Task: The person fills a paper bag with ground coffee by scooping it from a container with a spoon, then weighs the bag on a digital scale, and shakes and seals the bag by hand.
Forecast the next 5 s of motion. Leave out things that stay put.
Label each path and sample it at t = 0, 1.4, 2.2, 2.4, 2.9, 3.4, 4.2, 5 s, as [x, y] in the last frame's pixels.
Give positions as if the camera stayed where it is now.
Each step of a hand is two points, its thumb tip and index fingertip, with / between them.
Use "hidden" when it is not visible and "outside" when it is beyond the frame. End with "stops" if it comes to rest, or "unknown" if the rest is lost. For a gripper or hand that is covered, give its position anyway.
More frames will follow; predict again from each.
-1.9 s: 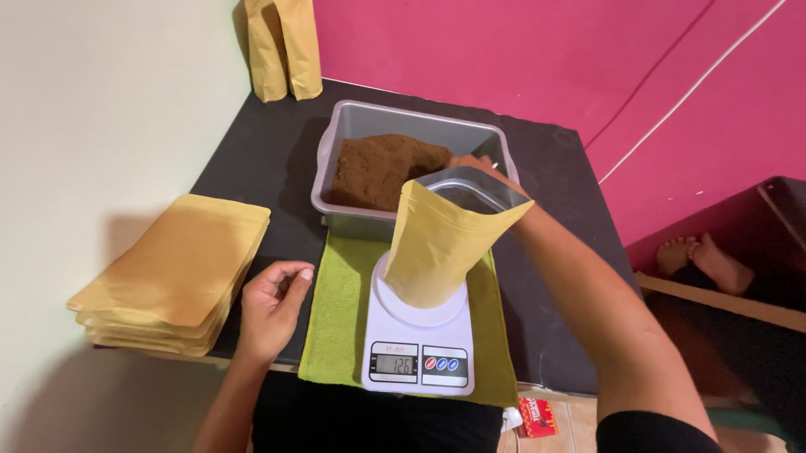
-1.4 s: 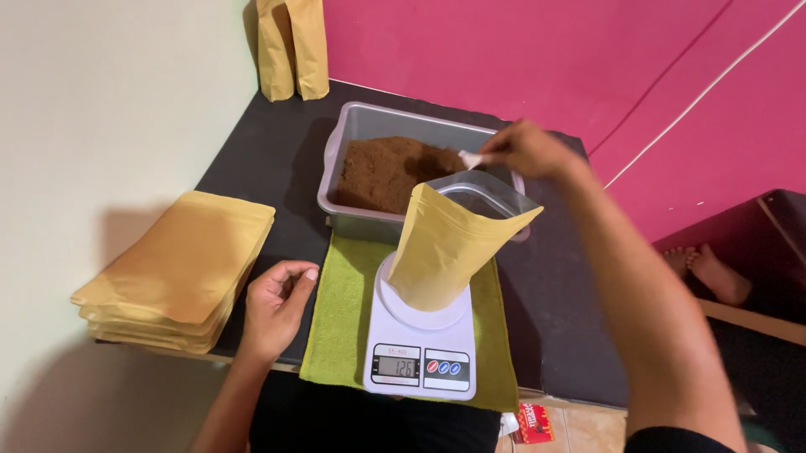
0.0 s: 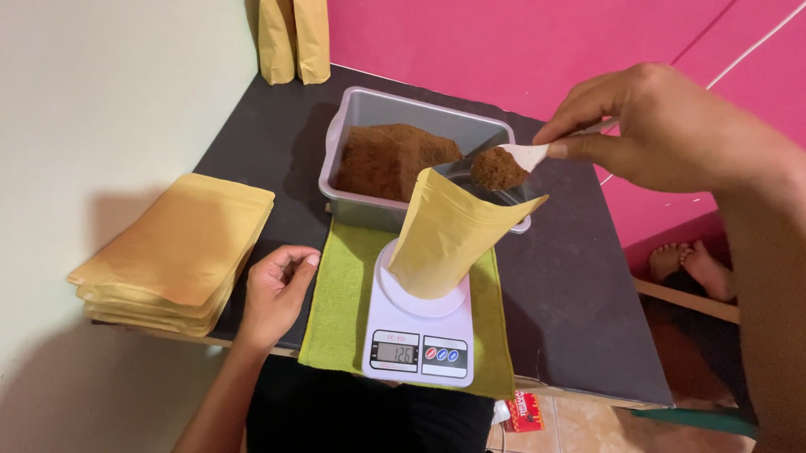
white plastic spoon: [535, 154] [556, 133] hidden hidden hidden hidden hidden hidden
right hand: [570, 151]/[548, 144] [592, 145]/[576, 77] [501, 171]/[490, 176] [496, 167]/[496, 170] [472, 164]/[473, 165] [480, 164]/[487, 159] [485, 167]/[485, 160] [502, 165]/[507, 156]

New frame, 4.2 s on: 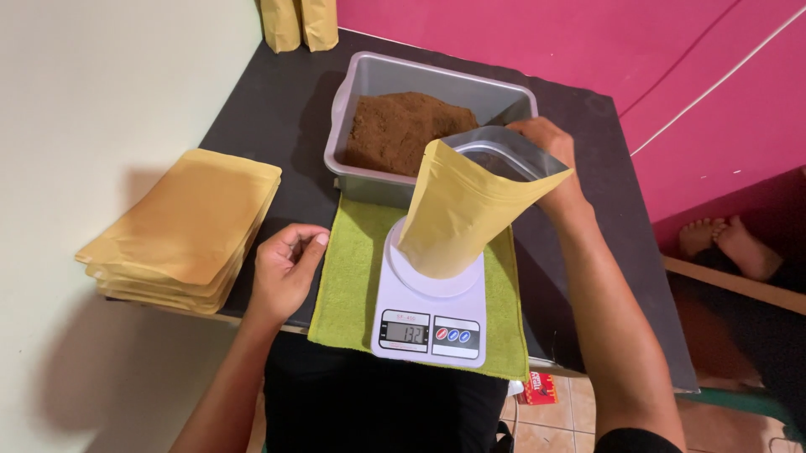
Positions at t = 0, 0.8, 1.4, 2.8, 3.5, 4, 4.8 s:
left hand: [324, 242]/[330, 235] [323, 238]/[330, 240] [325, 240]/[332, 231] [351, 210]/[353, 208] [352, 235]/[352, 221] [339, 220]/[344, 210] [329, 230]/[343, 197]
right hand: [502, 141]/[502, 134] [521, 138]/[527, 129] [539, 140]/[541, 139] [588, 158]/[577, 178] [583, 161]/[577, 175] [568, 175]/[579, 160] [565, 173]/[571, 165]

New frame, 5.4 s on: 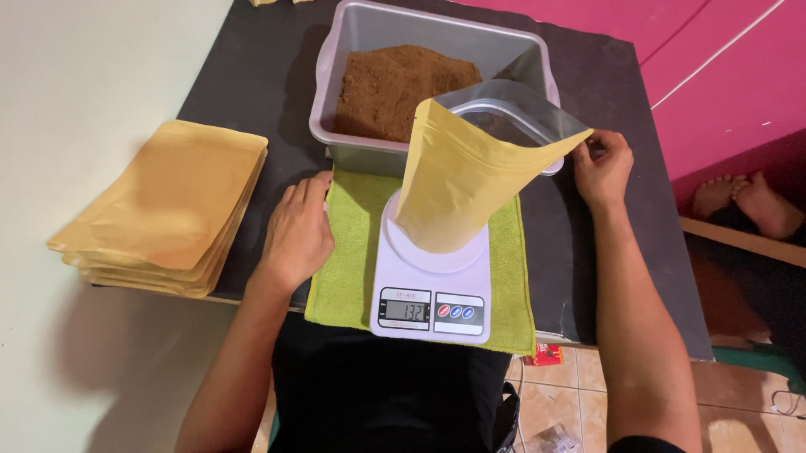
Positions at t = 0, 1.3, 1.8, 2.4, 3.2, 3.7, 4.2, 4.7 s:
open yellow paper pouch: [471, 171] [471, 171] [465, 178] [318, 158] [316, 197] [306, 204] [308, 206] [315, 206]
white digital kitchen scale: [433, 271] [433, 271] [433, 271] [433, 271] [433, 271] [427, 267] [422, 261] [452, 271]
left hand: [318, 211]/[330, 176] [408, 195]/[405, 185] [409, 166]/[407, 172] [268, 197]/[262, 189] [268, 220]/[262, 211] [261, 225]/[261, 232] [262, 228]/[262, 239] [268, 229]/[262, 219]
right hand: [579, 145]/[586, 139] [606, 133]/[599, 139] [606, 134]/[600, 140] [508, 303]/[495, 292] [441, 344]/[436, 313] [489, 269]/[507, 233] [495, 262]/[487, 231] [512, 275]/[500, 250]

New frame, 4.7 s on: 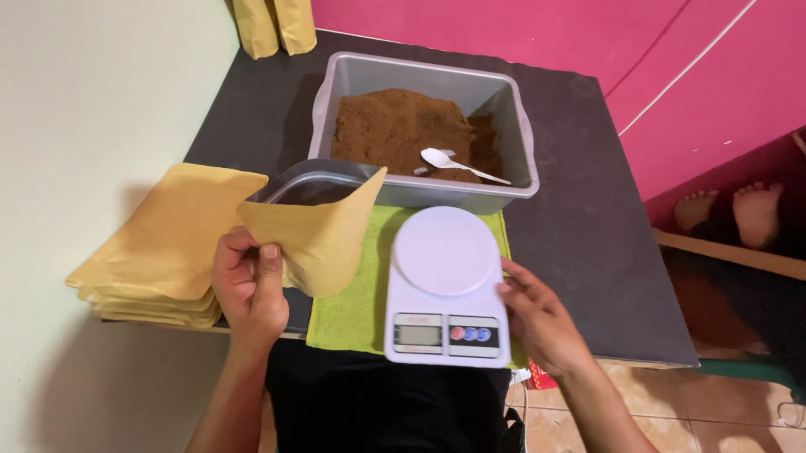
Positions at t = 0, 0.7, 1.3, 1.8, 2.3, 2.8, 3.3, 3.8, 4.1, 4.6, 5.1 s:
open yellow paper pouch: [317, 229] [369, 226] [406, 226] [430, 239] [428, 237] [428, 241] [466, 243] [439, 244] [460, 229] [448, 249] [438, 244]
white digital kitchen scale: [447, 287] [591, 262] [583, 264] stops
left hand: [275, 252]/[269, 243] [324, 234]/[321, 221] [362, 232]/[361, 224] [381, 239]/[386, 238] [373, 270]/[373, 269] [375, 268]/[375, 267] [388, 260]/[395, 263] [385, 280]/[390, 271] [388, 273]/[384, 276] [385, 276]/[389, 275] [384, 286]/[387, 272]
right hand: [503, 287]/[491, 265] [644, 272]/[630, 253] [654, 261]/[644, 260] [496, 241]/[501, 218] [446, 270]/[445, 248] [446, 270]/[448, 269] [467, 277]/[470, 269] [445, 289]/[448, 284] [467, 274]/[466, 270] [451, 287]/[451, 282] [444, 293]/[442, 276]

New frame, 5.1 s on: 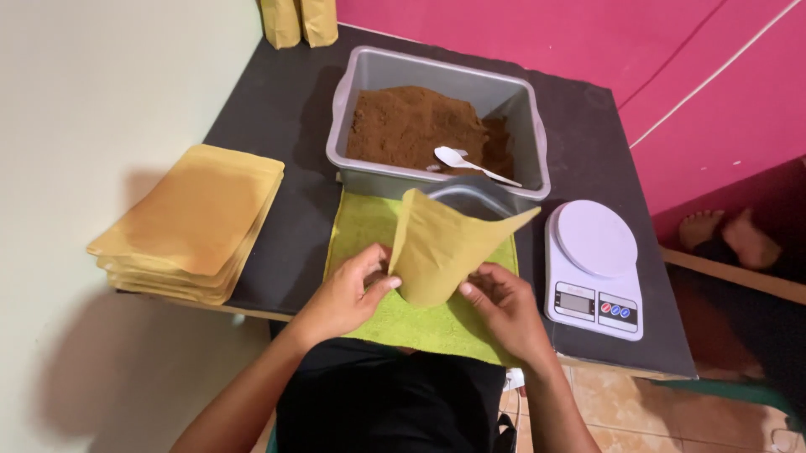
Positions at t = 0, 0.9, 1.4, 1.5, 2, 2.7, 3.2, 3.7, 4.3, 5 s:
open yellow paper pouch: [450, 244] [453, 238] [457, 245] [469, 236] [464, 236] [444, 243] [452, 248] [458, 242] [464, 248] [449, 237]
left hand: [396, 282]/[399, 269] [401, 277]/[399, 269] [398, 270]/[402, 271] [398, 263]/[401, 265] [398, 263]/[399, 261] [392, 279]/[393, 268] [399, 276]/[399, 273] [399, 271]/[401, 270] stops
right hand: [454, 292]/[452, 275] [461, 280]/[459, 265] [469, 273]/[462, 266] [480, 269]/[474, 260] [476, 272]/[470, 263] [453, 286]/[452, 278] [467, 278]/[457, 268] [477, 275]/[471, 267] [471, 279]/[467, 272] [469, 273]/[464, 266]

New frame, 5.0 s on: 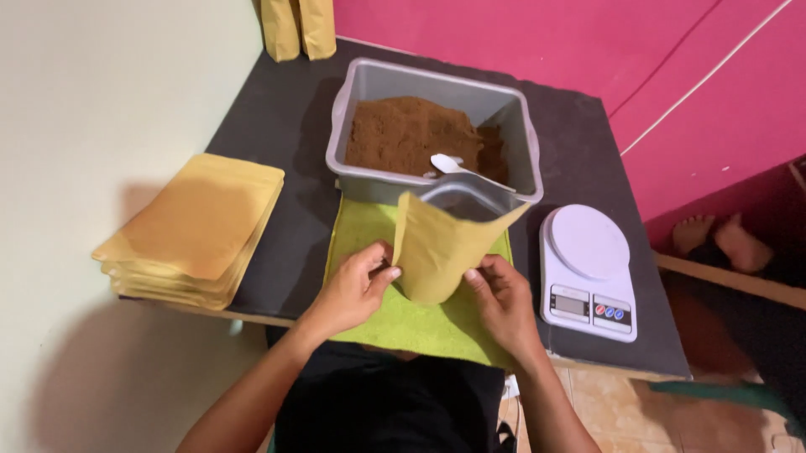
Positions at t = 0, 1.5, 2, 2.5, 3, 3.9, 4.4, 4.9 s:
open yellow paper pouch: [446, 242] [477, 241] [472, 243] [476, 245] [491, 245] [457, 250] [459, 250] [472, 246]
left hand: [399, 273]/[394, 274] [401, 266]/[400, 263] [400, 275]/[407, 259] [402, 272]/[410, 254] [433, 302]/[423, 239] [423, 309]/[423, 262] [428, 302]/[422, 257] [435, 300]/[424, 257]
right hand: [466, 276]/[461, 270] [483, 272]/[484, 259] [476, 281]/[473, 264] [468, 286]/[469, 270] [443, 318]/[462, 263] [428, 324]/[445, 271] stops

